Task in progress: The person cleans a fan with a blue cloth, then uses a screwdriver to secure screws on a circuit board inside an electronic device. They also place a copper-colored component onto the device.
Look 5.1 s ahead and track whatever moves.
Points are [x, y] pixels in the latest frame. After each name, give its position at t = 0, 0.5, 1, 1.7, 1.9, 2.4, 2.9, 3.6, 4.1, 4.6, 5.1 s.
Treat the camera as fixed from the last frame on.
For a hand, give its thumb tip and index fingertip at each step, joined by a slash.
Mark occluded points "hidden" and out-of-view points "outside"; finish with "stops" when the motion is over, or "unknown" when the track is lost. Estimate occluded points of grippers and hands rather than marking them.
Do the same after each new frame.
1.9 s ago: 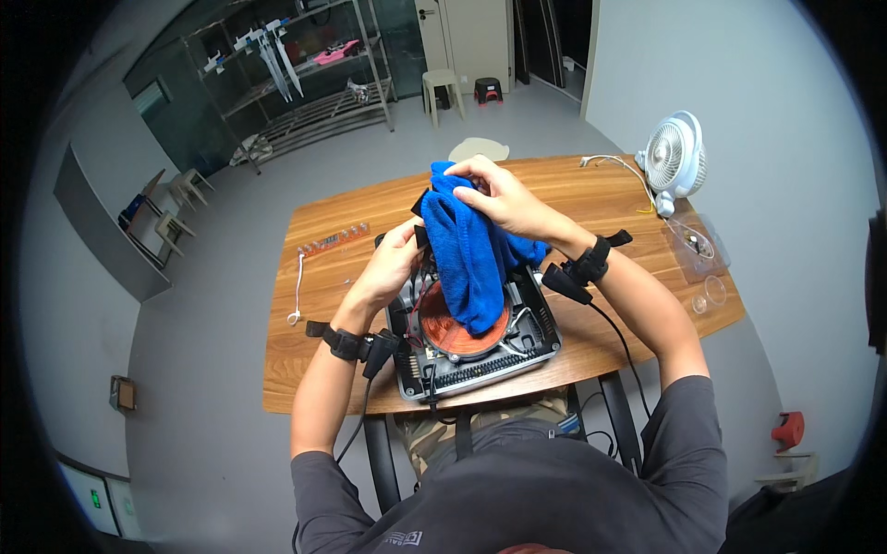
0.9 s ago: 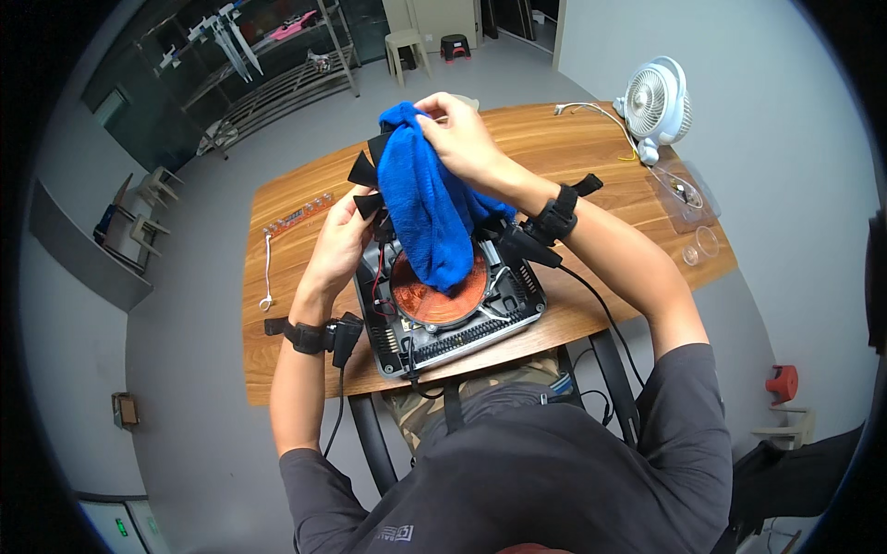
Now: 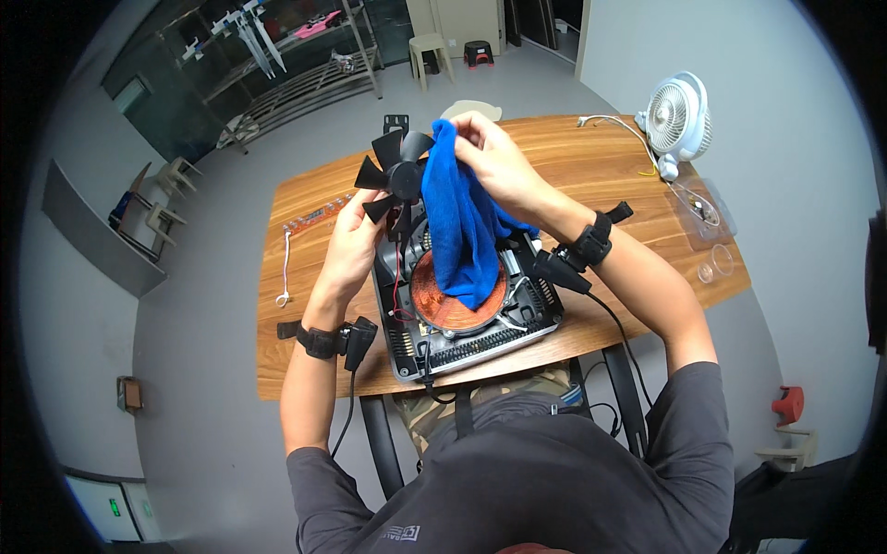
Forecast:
blue cloth: [460, 222] [461, 233] [451, 223] [461, 223] [461, 224] [448, 231] [453, 239] [441, 208] [425, 224] [430, 234] [437, 235]
black cooling fan with red wire: [402, 177] [409, 186] [385, 157] [412, 176] [409, 175] [416, 175] [431, 179] [391, 163] [380, 147] [380, 143] [361, 147]
left hand: [385, 191]/[400, 175] [395, 202]/[407, 191] [378, 181]/[384, 159] [404, 209]/[404, 177] [407, 187]/[408, 175] [403, 184]/[408, 153] [421, 184]/[413, 171] [385, 168]/[383, 170] [381, 167]/[389, 164] [368, 160]/[378, 156] [340, 160]/[352, 145]
right hand: [446, 135]/[437, 132] [432, 163]/[414, 155] [437, 148]/[420, 136] [440, 154]/[427, 144] [443, 155]/[432, 150] [461, 118]/[433, 118] [465, 132]/[432, 146] [459, 137]/[443, 118] [423, 184]/[403, 174] [428, 207]/[407, 202] [443, 188]/[423, 178]

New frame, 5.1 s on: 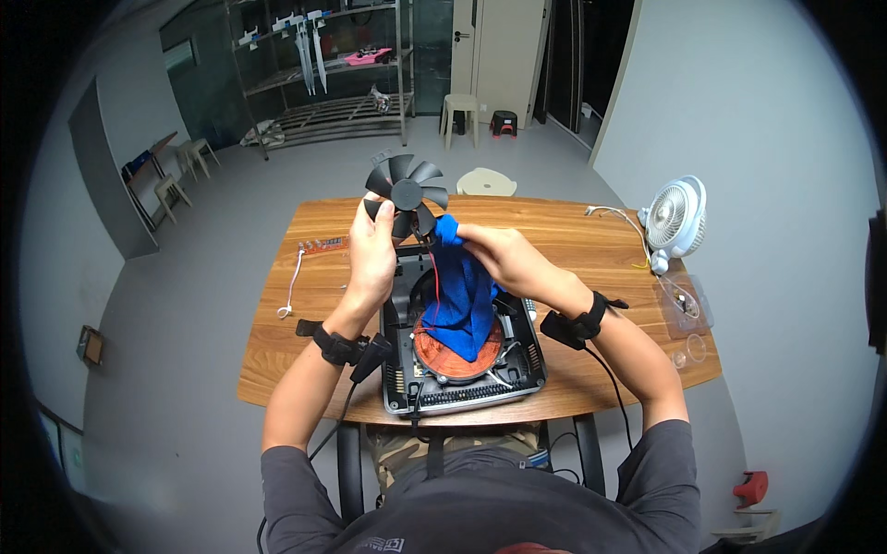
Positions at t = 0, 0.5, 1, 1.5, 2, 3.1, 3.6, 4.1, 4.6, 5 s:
blue cloth: [459, 288] [460, 292] [469, 281] [547, 180] [594, 246] [586, 270] stops
black cooling fan with red wire: [406, 194] [436, 205] [399, 184] [402, 206] [402, 212] [473, 258] [470, 256] [467, 264] [465, 273] [464, 283]
left hand: [386, 200]/[397, 189] [416, 208]/[422, 185] [380, 193]/[381, 171] [386, 215]/[384, 195] [389, 221]/[384, 193] [442, 272]/[473, 253] [428, 275]/[469, 262] [428, 275]/[464, 263] [429, 284]/[460, 273] [431, 293]/[458, 281]
right hand: [468, 249]/[453, 236] [449, 248]/[436, 220] [469, 232]/[461, 232] [588, 101]/[578, 94] [600, 200]/[594, 197] [491, 263]/[489, 252] [489, 260]/[483, 252] [488, 272]/[489, 257] [488, 279]/[485, 262] [492, 290]/[488, 274]

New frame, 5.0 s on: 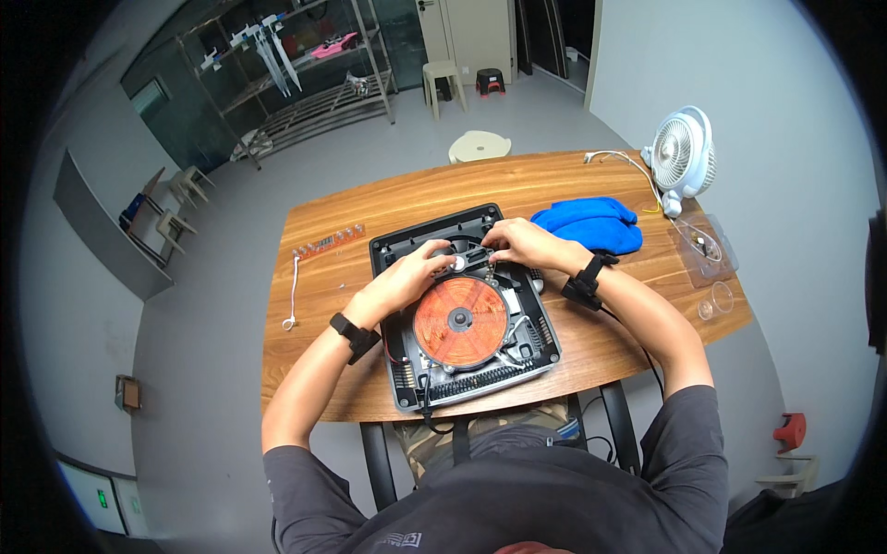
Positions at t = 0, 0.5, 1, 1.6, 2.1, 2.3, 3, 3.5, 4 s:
left hand: [429, 277]/[455, 260] [425, 282]/[444, 262] [401, 291]/[411, 268] [400, 288]/[425, 274] [401, 291]/[425, 272] [398, 294]/[420, 269] [411, 367]/[408, 359] [407, 353]/[403, 349] [410, 352]/[404, 350]

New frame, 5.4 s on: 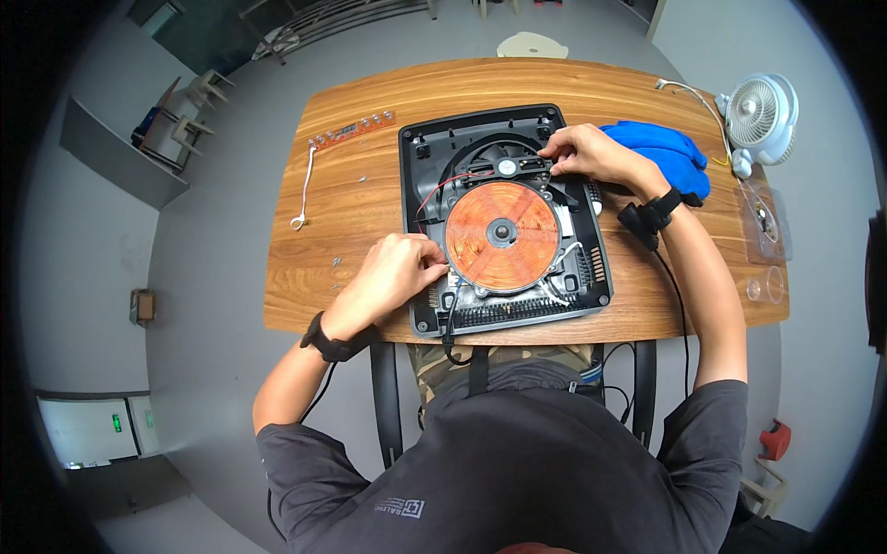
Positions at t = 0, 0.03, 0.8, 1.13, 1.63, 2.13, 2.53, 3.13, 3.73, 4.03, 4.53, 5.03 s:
left hand: [440, 266]/[435, 259] [440, 263]/[435, 257] [422, 214]/[416, 207] [425, 209]/[421, 206] [428, 209]/[424, 209] [432, 204]/[424, 203] [434, 202]/[430, 203] [432, 224]/[430, 213] [433, 231]/[434, 217] [433, 233]/[433, 219] [435, 252]/[435, 216] [434, 250]/[434, 216]

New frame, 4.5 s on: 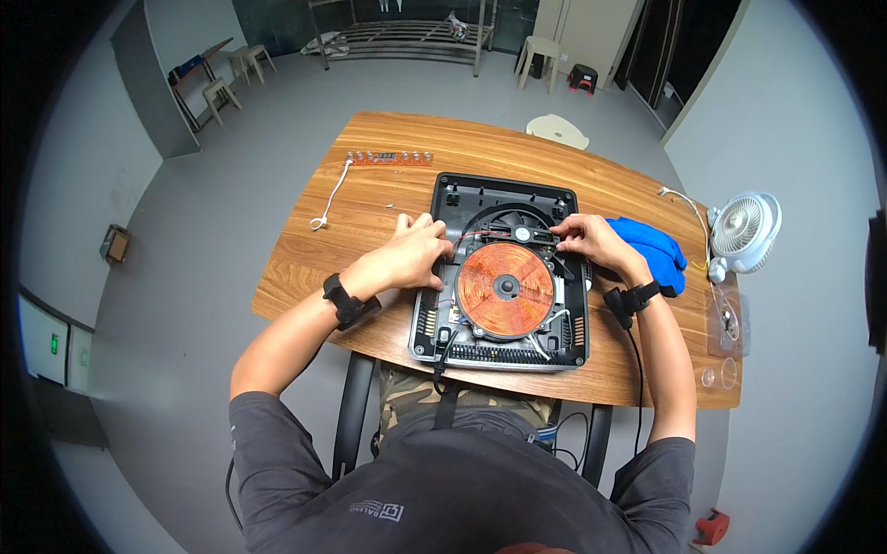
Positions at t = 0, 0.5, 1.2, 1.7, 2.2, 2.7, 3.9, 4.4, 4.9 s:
blue cloth: [650, 252] [650, 252] [650, 252] [650, 252] [650, 252] [650, 252] [661, 255] [671, 256] [671, 256]
red and white handled screwdriver: [589, 277] [589, 277] [589, 277] [589, 277] [589, 277] [589, 277] [589, 277] [589, 261] [618, 222]
left hand: [438, 290]/[447, 258] [439, 288]/[447, 258] [351, 217]/[352, 210] [352, 245]/[353, 237] [380, 207]/[382, 198] [385, 201]/[384, 201] [395, 206]/[393, 202] [407, 205]/[408, 204] [446, 212]/[450, 207]
right hand: [559, 248]/[554, 233] [559, 248]/[553, 234] [559, 249]/[554, 233] [560, 250]/[555, 233] [557, 248]/[552, 233] [550, 249]/[546, 232] [597, 246]/[603, 234] [569, 264]/[584, 273] [611, 240]/[619, 238]

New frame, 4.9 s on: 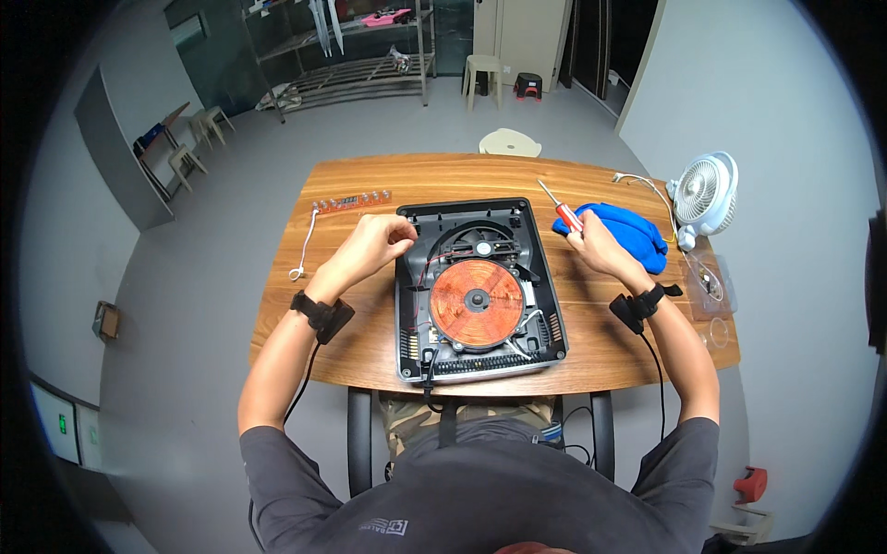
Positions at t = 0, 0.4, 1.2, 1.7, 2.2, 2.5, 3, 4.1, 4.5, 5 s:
red and white handled screwdriver: [567, 216] [523, 254] [521, 263] [520, 265] [521, 268] [522, 267] [534, 254] [540, 205] [528, 204] [520, 205]
small metal screw: hidden [429, 243] [450, 259] [444, 262] [446, 264] [449, 263] [447, 260] [515, 243] [511, 249] hidden
left hand: [407, 243]/[410, 238] [422, 244]/[422, 238] [442, 262]/[446, 253] [438, 264]/[441, 256] [439, 266]/[441, 258] [441, 266]/[444, 255] [447, 267]/[451, 247] [471, 298]/[474, 256] unknown
right hand: [569, 235]/[578, 231] [531, 268]/[539, 246] [526, 280]/[533, 258] [523, 280]/[530, 259] [525, 282]/[530, 261] [526, 283]/[531, 262] [538, 269]/[538, 247] [550, 218]/[557, 198] [540, 218]/[551, 198] [510, 185]/[550, 182]

